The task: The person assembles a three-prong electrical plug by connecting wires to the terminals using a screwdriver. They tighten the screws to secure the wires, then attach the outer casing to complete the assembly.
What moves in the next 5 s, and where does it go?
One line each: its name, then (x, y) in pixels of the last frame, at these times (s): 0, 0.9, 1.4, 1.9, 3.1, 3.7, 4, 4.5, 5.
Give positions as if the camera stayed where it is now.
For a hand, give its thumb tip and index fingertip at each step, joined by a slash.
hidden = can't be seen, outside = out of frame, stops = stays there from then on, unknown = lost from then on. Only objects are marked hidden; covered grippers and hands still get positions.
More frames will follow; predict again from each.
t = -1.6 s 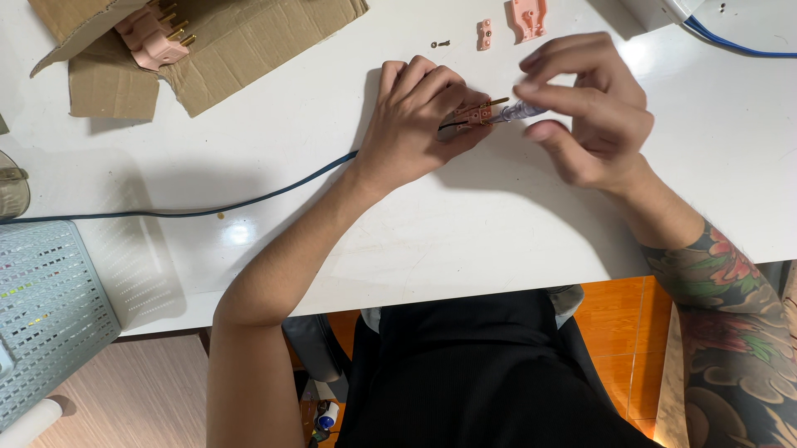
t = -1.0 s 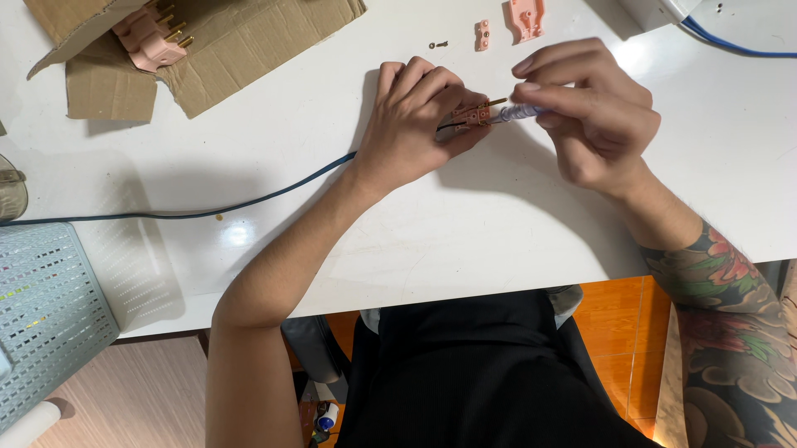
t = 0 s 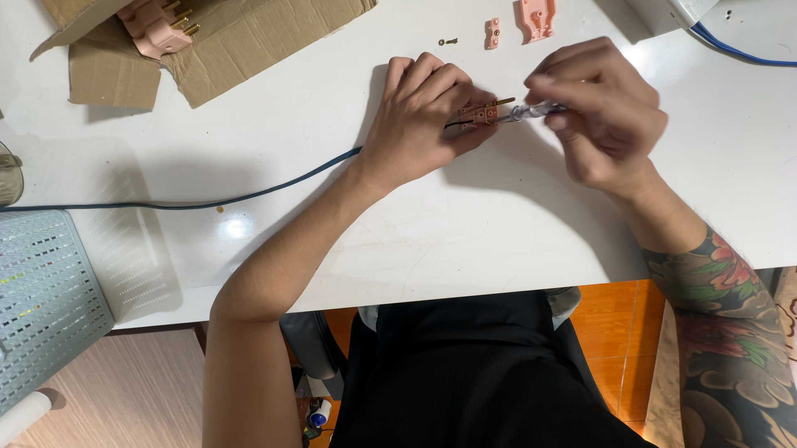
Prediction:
clear-handled screwdriver: (529, 112) (522, 113) (592, 67) (591, 49) (604, 44) stops
dark blue cable with stripped wires: (234, 199) (263, 191) (262, 189) (241, 199) (218, 215) (213, 215) (213, 214) (214, 203) (217, 198)
left hand: (495, 118)/(485, 105) (490, 119)/(464, 108) (486, 115)/(464, 105) (497, 147)/(475, 88) (436, 120)/(422, 126) (417, 111)/(401, 123) (414, 115)/(398, 125) (422, 141)/(405, 145) (428, 155)/(411, 157)
right hand: (552, 110)/(536, 84) (555, 119)/(536, 74) (630, 70)/(660, 56) (600, 75)/(600, 53) (480, 129)/(485, 96) (482, 135)/(492, 101) (485, 135)/(494, 102) (501, 131)/(492, 103) (481, 135)/(484, 131)

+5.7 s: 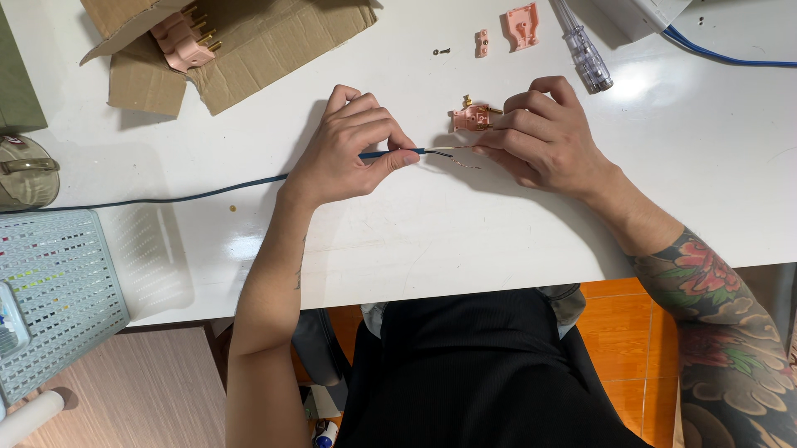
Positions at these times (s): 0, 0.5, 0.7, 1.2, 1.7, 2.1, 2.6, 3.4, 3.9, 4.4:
left hand: (422, 156)/(402, 156) (420, 156)/(403, 157) (416, 149)/(397, 153) (422, 156)/(406, 158) (422, 157)/(407, 159) (420, 156)/(406, 156) (421, 152)/(405, 154) (419, 148)/(402, 149) (407, 130)/(392, 140) (415, 131)/(396, 141)
right hand: (476, 139)/(478, 131) (483, 144)/(512, 145) (492, 145)/(485, 116) (459, 147)/(466, 128) (465, 144)/(479, 135) (473, 139)/(488, 135) (487, 140)/(504, 138) (486, 123)/(493, 157) (468, 160)/(479, 126) (471, 128)/(478, 127)

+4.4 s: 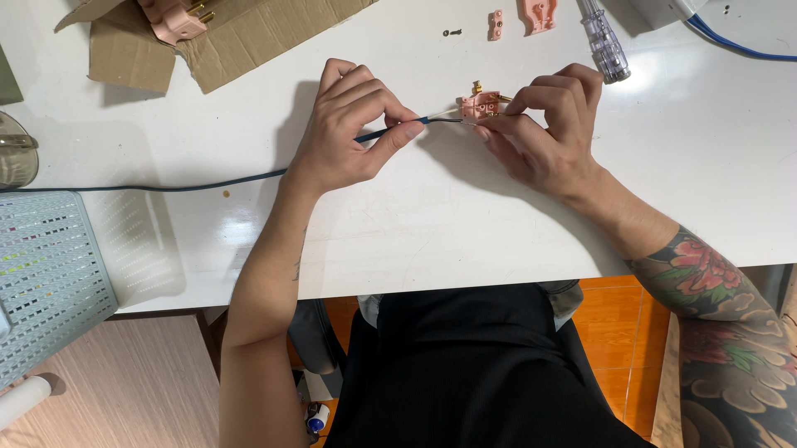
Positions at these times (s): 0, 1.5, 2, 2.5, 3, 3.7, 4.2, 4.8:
dark blue cable with stripped wires: (234, 180) (241, 177) (231, 179) (222, 183) (232, 183) (226, 179) (221, 176) (223, 169)
brass plug pin: (504, 98) (504, 98) (504, 98) (504, 98) (504, 96) (502, 92) (502, 92) (511, 77)
left hand: (423, 119)/(402, 128) (428, 124)/(412, 125) (429, 119)/(409, 122) (384, 53)/(374, 60) (415, 57)/(403, 29) (368, 26)/(367, 16) (375, 51)/(391, 50) (451, 74)/(468, 58)
right hand: (481, 117)/(489, 116) (479, 121)/(485, 118) (487, 116)/(496, 116) (533, 69)/(529, 69) (507, 97)/(513, 77) (508, 95)/(522, 85) (511, 93)/(521, 84) (526, 83)/(528, 76)

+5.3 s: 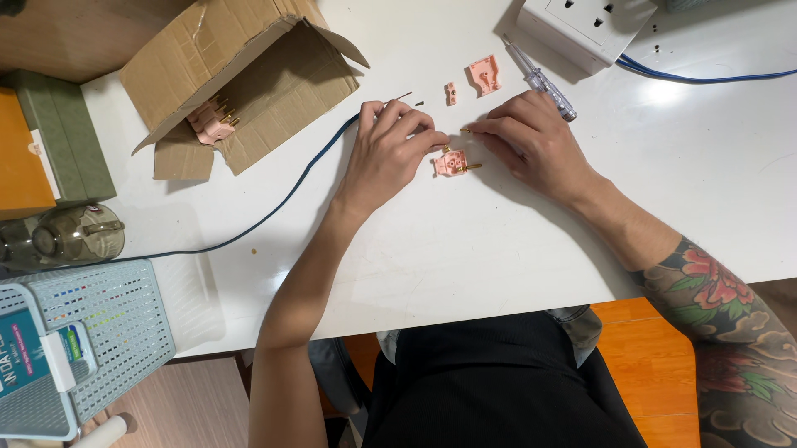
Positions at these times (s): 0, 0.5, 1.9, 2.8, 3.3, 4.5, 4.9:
brass plug pin: (468, 131) (456, 138) (464, 152) stops
left hand: (443, 141)/(440, 141) (448, 141)/(438, 142) (450, 145)/(453, 148) (460, 175)/(462, 147) (455, 171)/(453, 150) (452, 165)/(455, 141) (455, 168)/(451, 137)
right hand: (477, 132)/(475, 127) (469, 135)/(472, 130) (465, 147)/(464, 146) (466, 153)/(468, 146) (470, 150)/(475, 145) (498, 118)/(499, 114) (553, 95)/(567, 82)

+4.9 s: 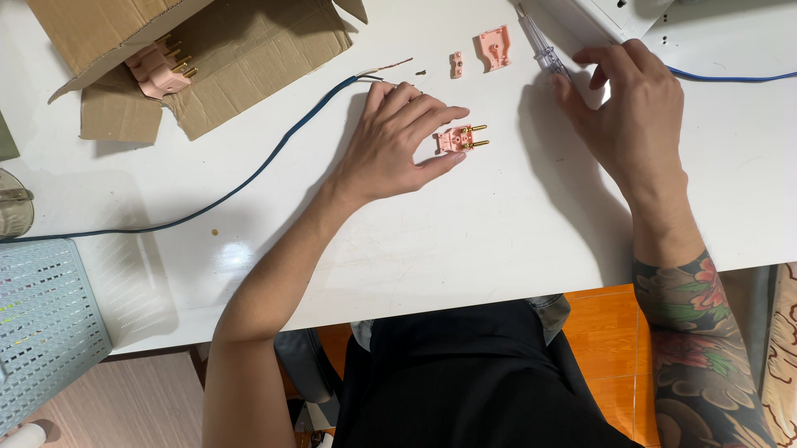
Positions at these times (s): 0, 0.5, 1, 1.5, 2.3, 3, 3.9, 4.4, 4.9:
clear-handled screwdriver: (549, 57) (578, 50) (571, 65) (546, 110) (529, 122) (484, 120) stops
left hand: (464, 150)/(464, 115) (474, 149)/(464, 125) (479, 147)/(458, 130) (474, 145)/(453, 125) (475, 142)/(451, 126) (475, 140)/(448, 130) (475, 147)/(452, 128) (475, 146)/(447, 127) (476, 145)/(449, 133)
right hand: (563, 79)/(581, 66) (584, 59)/(605, 49) (586, 72)/(634, 55) (553, 117)/(582, 94) (531, 125)/(559, 106) (493, 114)/(508, 103) (528, 116)/(506, 101) (499, 113)/(507, 102) (522, 126)/(509, 86)

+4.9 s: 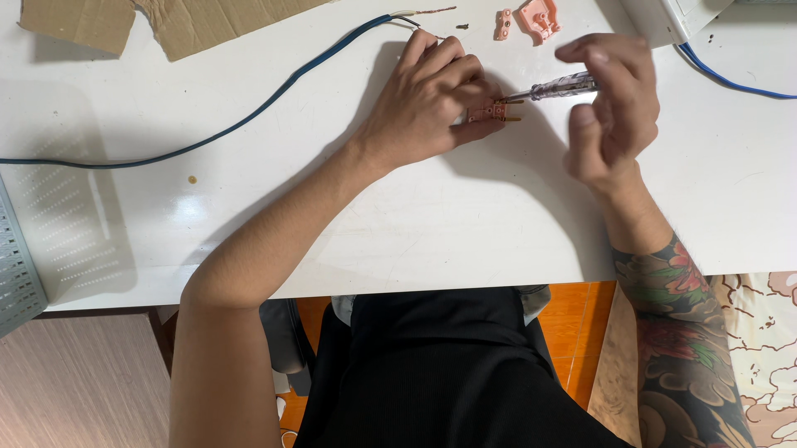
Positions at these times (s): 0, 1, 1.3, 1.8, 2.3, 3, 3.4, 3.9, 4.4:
clear-handled screwdriver: (555, 88) (549, 99) (578, 94) (561, 104) (543, 118) (540, 122) (541, 117) (546, 115) (534, 122)
left hand: (515, 121)/(484, 103) (512, 126)/(483, 99) (511, 140)/(487, 98) (513, 119)/(495, 99) stops
right hand: (588, 106)/(588, 56) (552, 117)/(569, 71) (594, 101)/(626, 62) (567, 110)/(588, 81) (542, 143)/(564, 101) (548, 141)/(555, 112) (553, 149)/(558, 101) (582, 119)/(567, 98) (549, 135)/(556, 114)

